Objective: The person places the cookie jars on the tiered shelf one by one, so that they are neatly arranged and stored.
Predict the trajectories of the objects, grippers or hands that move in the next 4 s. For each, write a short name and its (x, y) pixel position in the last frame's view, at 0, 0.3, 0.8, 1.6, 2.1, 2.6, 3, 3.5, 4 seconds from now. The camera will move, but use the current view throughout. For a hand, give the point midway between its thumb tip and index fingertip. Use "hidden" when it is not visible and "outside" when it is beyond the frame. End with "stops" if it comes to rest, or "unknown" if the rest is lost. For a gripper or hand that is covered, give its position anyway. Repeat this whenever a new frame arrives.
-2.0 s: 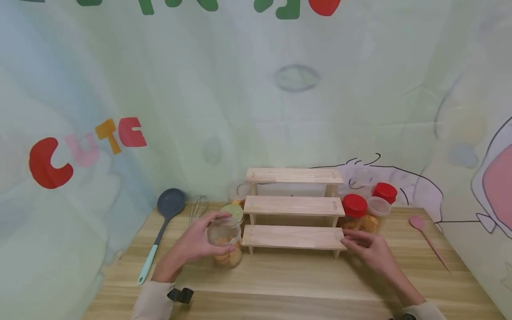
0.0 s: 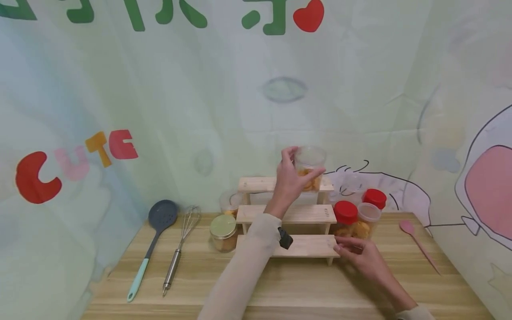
left hand: (299, 158) (298, 164) (300, 172) (290, 178) (254, 198) (214, 212) (208, 218) (214, 228) (215, 227)

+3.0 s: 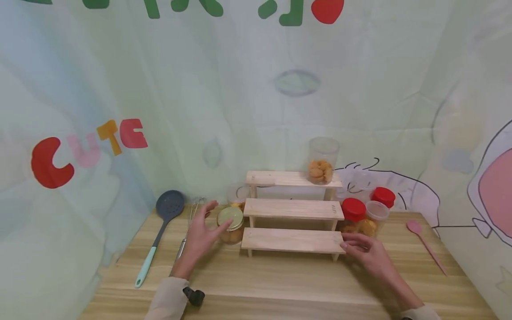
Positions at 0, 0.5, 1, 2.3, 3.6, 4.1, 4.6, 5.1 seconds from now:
cookie jar with green-gold lid: (231, 225) (230, 224) (230, 223) (230, 192) (290, 166) stops
left hand: (216, 210) (221, 220) (222, 220) (222, 187) (279, 169) (280, 171) (244, 174) (223, 190)

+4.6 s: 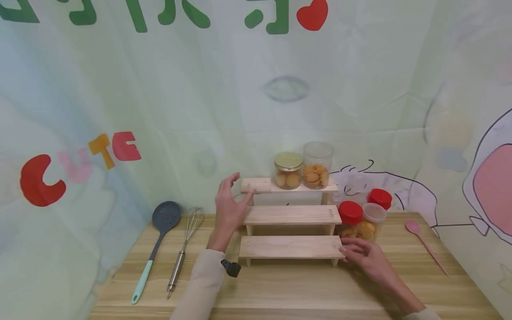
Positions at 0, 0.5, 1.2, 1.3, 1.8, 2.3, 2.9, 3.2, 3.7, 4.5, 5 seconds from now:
clear jar of yellow and brown cookies: (234, 211) (234, 211) (233, 209) (233, 209) (228, 203) (225, 180) (251, 169) (260, 169) stops
left hand: (239, 181) (219, 198) (223, 200) (222, 201) (216, 193) (212, 171) (237, 156) (246, 156) (251, 175) (231, 194) (230, 216)
right hand: (330, 243) (330, 243) (330, 242) (330, 242) (330, 242) (330, 242) (330, 242) (330, 242) (330, 242) (330, 242) (342, 234)

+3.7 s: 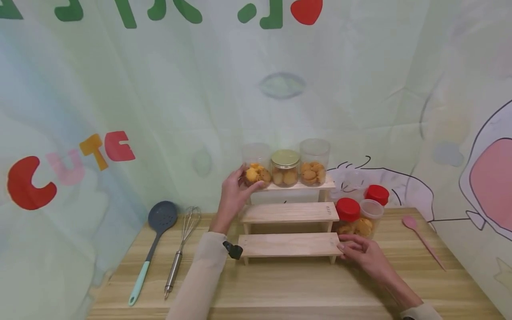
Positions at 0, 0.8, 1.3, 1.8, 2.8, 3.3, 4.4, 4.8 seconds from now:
red-lidded jar of brown cookies: (346, 218) (346, 218) (346, 218) (346, 218) (346, 218) (347, 218) (340, 192) (312, 193)
left hand: (247, 173) (227, 193) (226, 215) (233, 227) (235, 231) stops
right hand: (328, 239) (327, 240) (339, 232) (350, 214) (332, 207) (331, 206) (329, 175) (300, 177)

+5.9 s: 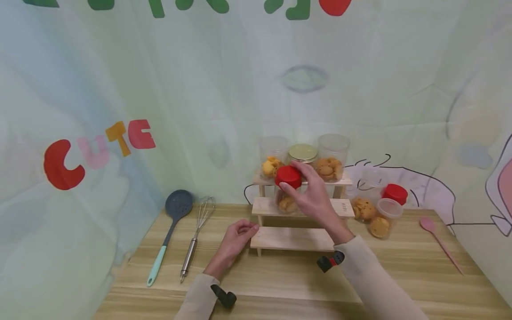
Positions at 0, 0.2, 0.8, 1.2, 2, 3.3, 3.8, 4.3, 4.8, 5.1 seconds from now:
slim cookie jar with translucent lid: (385, 219) (385, 219) (385, 219) (385, 219) (388, 220) (378, 205) (356, 193) (321, 190) (311, 190) (306, 191)
right hand: (276, 174) (277, 175) (316, 182) (360, 193) (378, 207) (370, 194) (344, 182) (313, 178) (302, 178) (298, 178)

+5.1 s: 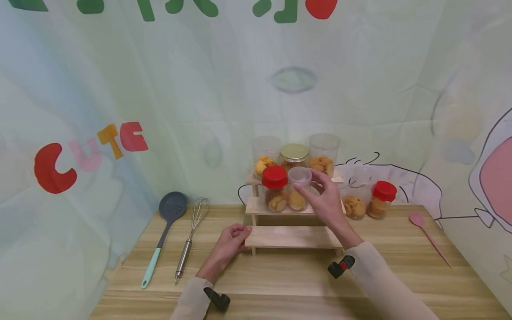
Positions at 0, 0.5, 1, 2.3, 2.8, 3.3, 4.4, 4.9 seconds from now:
red-lidded jar of orange cookies: (380, 200) (380, 200) (379, 200) (386, 207) (381, 211) (364, 204) (324, 189) (321, 189)
right hand: (290, 177) (312, 185) (373, 187) (380, 195) (373, 200) (358, 192) (317, 177) (314, 176)

